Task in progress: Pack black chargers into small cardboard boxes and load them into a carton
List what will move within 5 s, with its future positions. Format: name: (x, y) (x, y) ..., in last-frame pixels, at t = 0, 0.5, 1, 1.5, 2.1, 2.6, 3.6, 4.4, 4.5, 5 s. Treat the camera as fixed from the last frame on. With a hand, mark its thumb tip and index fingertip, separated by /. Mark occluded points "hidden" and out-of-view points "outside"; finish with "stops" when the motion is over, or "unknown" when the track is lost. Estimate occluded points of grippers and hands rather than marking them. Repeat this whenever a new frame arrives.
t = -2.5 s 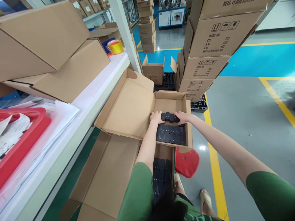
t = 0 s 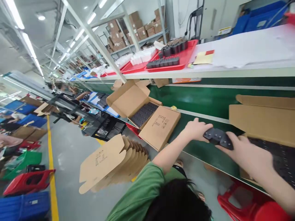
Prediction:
bunch of black chargers: (218, 138) (146, 115) (145, 116) hidden hidden hidden hidden hidden hidden hidden
black charger: hidden hidden hidden (152, 115) (154, 117) (160, 120) stops
left hand: (210, 141)/(211, 129) (143, 119)/(144, 113) (142, 119)/(144, 114) (142, 106)/(144, 102) (148, 102)/(149, 101) (148, 102)/(149, 101) (145, 104)/(145, 102) (147, 108)/(147, 105) (147, 108)/(148, 104) (150, 103)/(151, 100)

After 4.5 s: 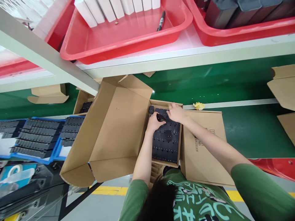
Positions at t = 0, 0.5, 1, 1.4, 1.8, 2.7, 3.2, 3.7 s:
black charger: (168, 136) (168, 136) (168, 136) (168, 136) (168, 136) (170, 136) (169, 138) (172, 143)
left hand: (165, 122)/(160, 115) (165, 111)/(164, 106) (159, 108)/(164, 102) (159, 107)/(164, 104) (153, 112)/(156, 106) (175, 144)/(172, 127) (172, 143)/(170, 131) (177, 148)/(174, 136)
right hand: (168, 112)/(168, 106) (170, 109)/(165, 102) (170, 108)/(170, 107) (177, 109)/(176, 108) (187, 112)/(184, 109) (204, 138)/(202, 134) (155, 105)/(155, 101) (191, 129)/(182, 117)

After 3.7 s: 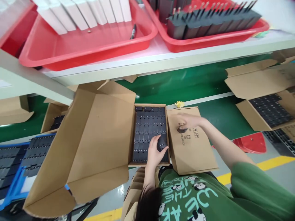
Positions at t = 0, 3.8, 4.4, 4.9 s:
small cardboard box of chargers: (148, 135) (148, 135) (159, 144) (162, 145)
closed small cardboard box: (191, 140) (231, 124) (223, 124) (223, 124)
left hand: (166, 146)/(162, 135) (165, 162)/(170, 166) (148, 178)/(150, 186) (106, 144)/(103, 145)
right hand: (175, 126)/(167, 116) (201, 105)/(199, 98) (179, 123)/(178, 124) (150, 92)/(151, 86)

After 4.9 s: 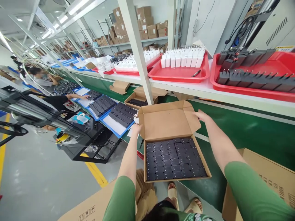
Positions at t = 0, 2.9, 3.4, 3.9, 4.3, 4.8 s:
small cardboard box of chargers: (173, 156) hidden (186, 170) (180, 169) (178, 167) (178, 163)

